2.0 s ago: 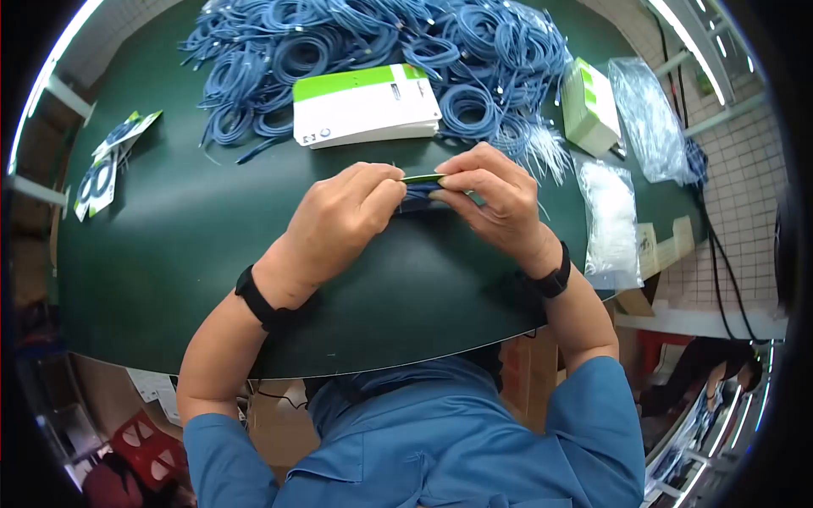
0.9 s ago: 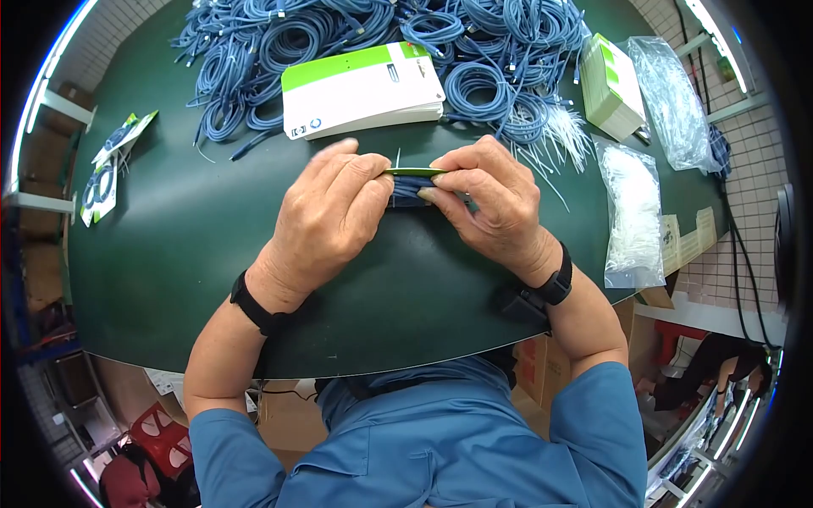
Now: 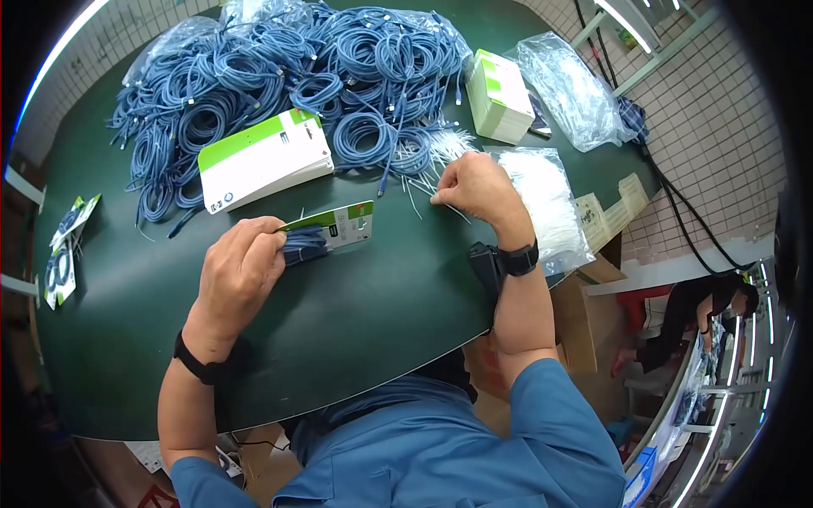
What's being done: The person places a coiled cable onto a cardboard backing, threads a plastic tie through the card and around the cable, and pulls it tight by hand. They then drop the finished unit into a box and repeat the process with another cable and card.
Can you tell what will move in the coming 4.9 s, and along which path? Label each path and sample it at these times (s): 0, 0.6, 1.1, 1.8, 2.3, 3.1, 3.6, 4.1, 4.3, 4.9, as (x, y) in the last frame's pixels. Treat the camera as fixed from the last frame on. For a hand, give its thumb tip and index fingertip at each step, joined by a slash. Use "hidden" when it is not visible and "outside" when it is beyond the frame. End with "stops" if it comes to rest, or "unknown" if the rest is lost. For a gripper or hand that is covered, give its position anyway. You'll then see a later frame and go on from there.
green and white card with coiled blue cable: (318, 235) (323, 235) (322, 247) (372, 282) (361, 284) (356, 277) (352, 275) stops
white plastic zip tie: (445, 203) (413, 202) (414, 187) (375, 196) (345, 220) (362, 194) (350, 198) (334, 212) (332, 217) (340, 285)
left hand: (275, 249)/(276, 241) (278, 253)/(281, 242) (276, 251)/(284, 245) (323, 288)/(334, 283) (326, 293)/(327, 286) (321, 283)/(319, 279) (320, 283)/(318, 276) stops
right hand: (438, 196)/(447, 188) (433, 209)/(438, 210) (433, 195)/(429, 190) (374, 183)/(371, 187) (340, 213)/(343, 220) (359, 187)/(357, 202) (346, 191)/(339, 192) (330, 208)/(327, 210) (327, 218)/(325, 218) (328, 230)/(323, 240)

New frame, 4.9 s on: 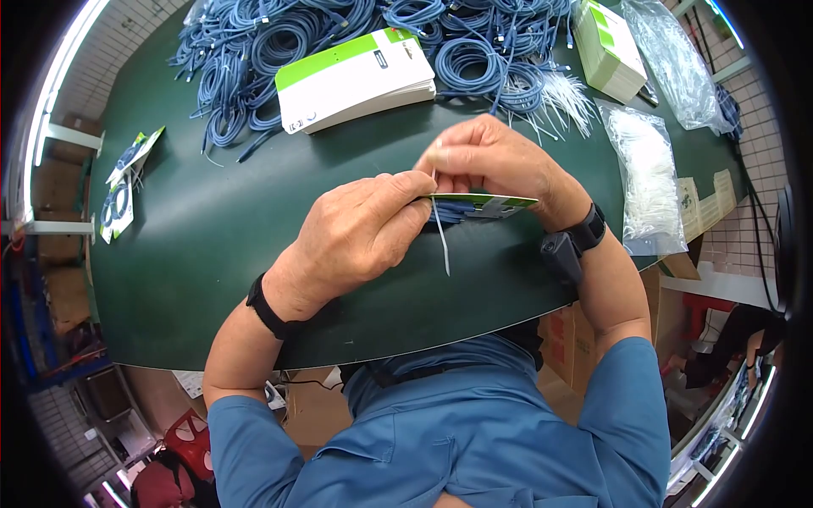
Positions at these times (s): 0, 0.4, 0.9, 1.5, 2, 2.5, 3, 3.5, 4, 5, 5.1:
green and white card with coiled blue cable: (457, 207) (455, 207) (441, 205) (418, 219) (416, 220) (429, 222) (431, 220) (418, 198) stops
white plastic zip tie: (438, 224) (451, 222) (437, 172) (409, 157) (418, 159) (417, 165) (416, 158) (391, 91) (396, 109) (432, 174) (424, 158)
left hand: (413, 215)/(419, 204) (411, 213)/(417, 206) (397, 204)/(400, 193) (390, 196)/(388, 179) (389, 198)/(392, 184) (400, 203)/(404, 186) (405, 202)/(410, 183) (381, 170)/(389, 145) (391, 176)/(397, 154) (391, 174)/(415, 141) (391, 174)/(417, 140)
right hand: (432, 157)/(424, 169) (430, 170)/(423, 178) (447, 131)/(437, 133) (420, 194)/(410, 164) (409, 173)/(415, 165) (412, 161)/(414, 159) (408, 155)/(415, 153) (387, 109)/(403, 100) (389, 119)/(406, 115) (435, 180)/(405, 163) (441, 180)/(411, 164)

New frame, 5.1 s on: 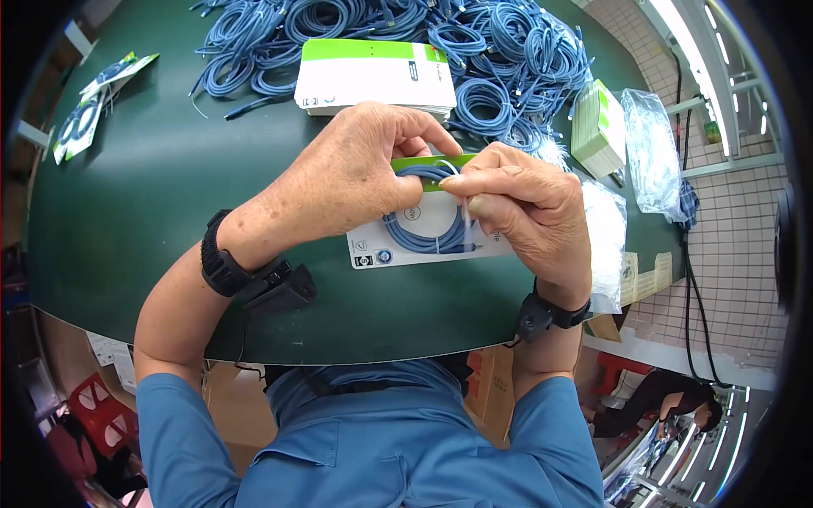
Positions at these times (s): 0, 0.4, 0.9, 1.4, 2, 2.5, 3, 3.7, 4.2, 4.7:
green and white card with coiled blue cable: (432, 216) (435, 210) (430, 204) (429, 205) (426, 210) (429, 210) (431, 217) (460, 207) (461, 217) (452, 238)
white plastic zip tie: (459, 182) (460, 168) (452, 170) (444, 169) (436, 172) (429, 165) (434, 172) (437, 173) (432, 185) (433, 213)
left hand: (410, 184)/(443, 161) (406, 181)/(431, 161) (409, 173)/(423, 154) (401, 173)/(422, 153) (408, 174)/(422, 159) (423, 179)/(423, 165) (421, 188)/(425, 173) (406, 174)/(436, 159) (404, 190)/(436, 171) (428, 228)/(459, 196)
right hand: (464, 206)/(448, 183) (455, 198)/(457, 185) (458, 198)/(459, 195) (452, 198)/(453, 194) (444, 193)/(437, 191) (439, 192)/(422, 178) (437, 199)/(425, 176) (531, 126)/(527, 112) (483, 207)/(461, 161) (450, 186)/(456, 172)

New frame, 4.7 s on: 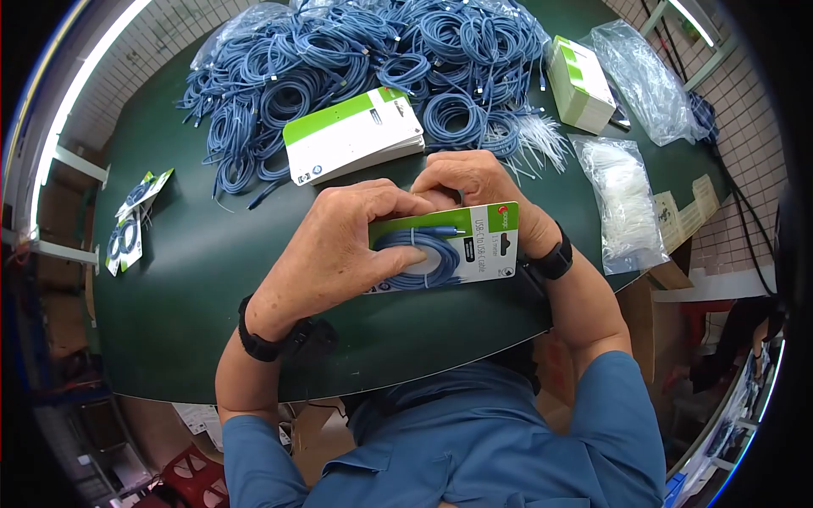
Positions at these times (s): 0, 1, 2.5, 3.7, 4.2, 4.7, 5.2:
green and white card with coiled blue cable: (437, 253) (398, 151) (396, 177) (416, 195) (416, 197) (421, 192) (420, 191)
left hand: (407, 253)/(425, 218) (365, 162)/(355, 123) (407, 190)/(406, 138) (437, 208)/(426, 172) (432, 207)/(426, 177) (423, 194)/(421, 176) (428, 203)/(427, 174)
right hand: (425, 209)/(426, 195) (447, 153)/(422, 141) (426, 167)/(403, 151) (436, 159)/(408, 156) (434, 153)/(408, 153) (439, 150)/(413, 149) (440, 148)/(412, 148)

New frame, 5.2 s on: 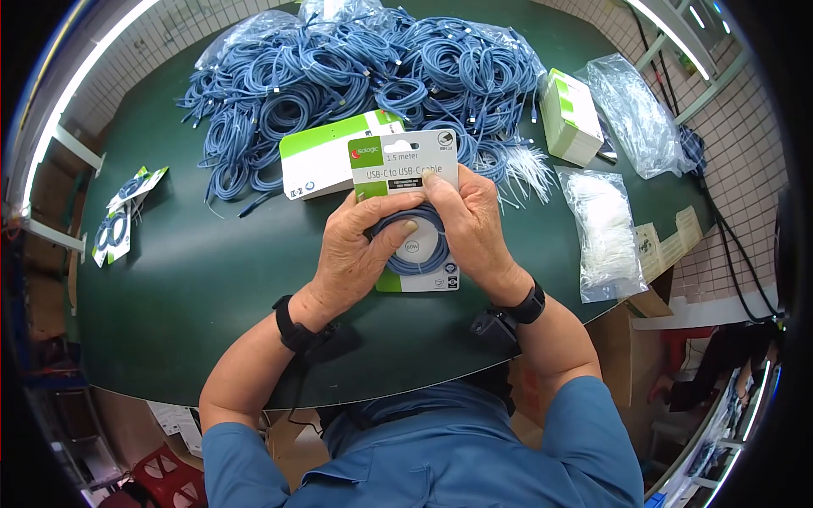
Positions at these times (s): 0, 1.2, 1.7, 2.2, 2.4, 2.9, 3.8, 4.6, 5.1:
green and white card with coiled blue cable: (408, 216) (406, 201) (406, 224) (375, 173) (373, 181) (383, 191) (402, 211) (420, 225) (427, 227)
white plastic zip tie: hidden hidden hidden (412, 163) (415, 183) (419, 192) hidden (442, 192) (441, 197)
white plastic zip tie: hidden hidden hidden hidden hidden (497, 200) (501, 205) (526, 208) (507, 205)
left hand: (414, 228)/(416, 200) (384, 201)/(384, 180) (374, 219)/(381, 182) (344, 169)/(345, 150) (348, 168)/(357, 153) (361, 179)/(364, 158) (394, 211)/(392, 188) (398, 225)/(415, 210) (404, 229)/(420, 214)
right hand: (431, 176)/(404, 173) (448, 155)/(436, 151) (431, 233)/(423, 216) (413, 203)/(417, 190) (409, 221)/(406, 195) (504, 201)/(510, 198) (522, 201)/(524, 195) (557, 221)/(553, 215) (525, 217)/(535, 211)

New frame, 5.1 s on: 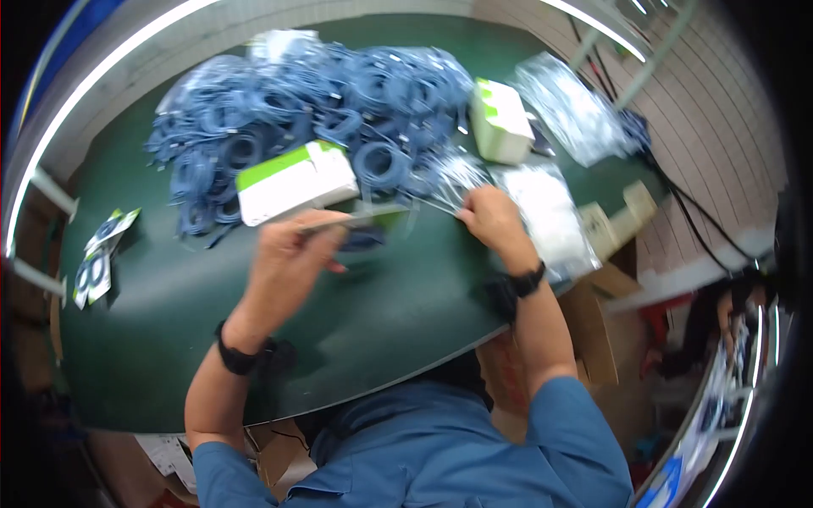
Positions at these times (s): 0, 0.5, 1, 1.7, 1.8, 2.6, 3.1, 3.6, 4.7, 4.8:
green and white card with coiled blue cable: (360, 229) (361, 236) (358, 241) (322, 258) (320, 256) (321, 271) (282, 240) (280, 238) (287, 245) (286, 245)
white plastic zip tie: (367, 201) (368, 206) (362, 210) (323, 215) (320, 214) (337, 213) (302, 184) (304, 187) (310, 196) (309, 196)
white plastic zip tie: (445, 210) (453, 216) (415, 182) (348, 196) (348, 202) (374, 188) (363, 284) (355, 281) (362, 252) (362, 252)
left hand: (341, 232)/(354, 219) (353, 238)/(364, 229) (340, 244)/(355, 230) (321, 276)/(322, 259) (320, 275)/(321, 257) (327, 298)/(316, 283) (304, 272)/(284, 264) (304, 272)/(287, 263) (310, 277)/(296, 266) (309, 277)/(296, 266)
right hand: (463, 217)/(472, 210) (465, 211)/(466, 204) (425, 192)/(428, 197) (348, 212)/(350, 217) (347, 217)/(348, 220) (363, 198)/(356, 194) (332, 280)/(329, 267) (329, 282)/(324, 269) (329, 265)/(334, 252) (329, 264)/(334, 251)

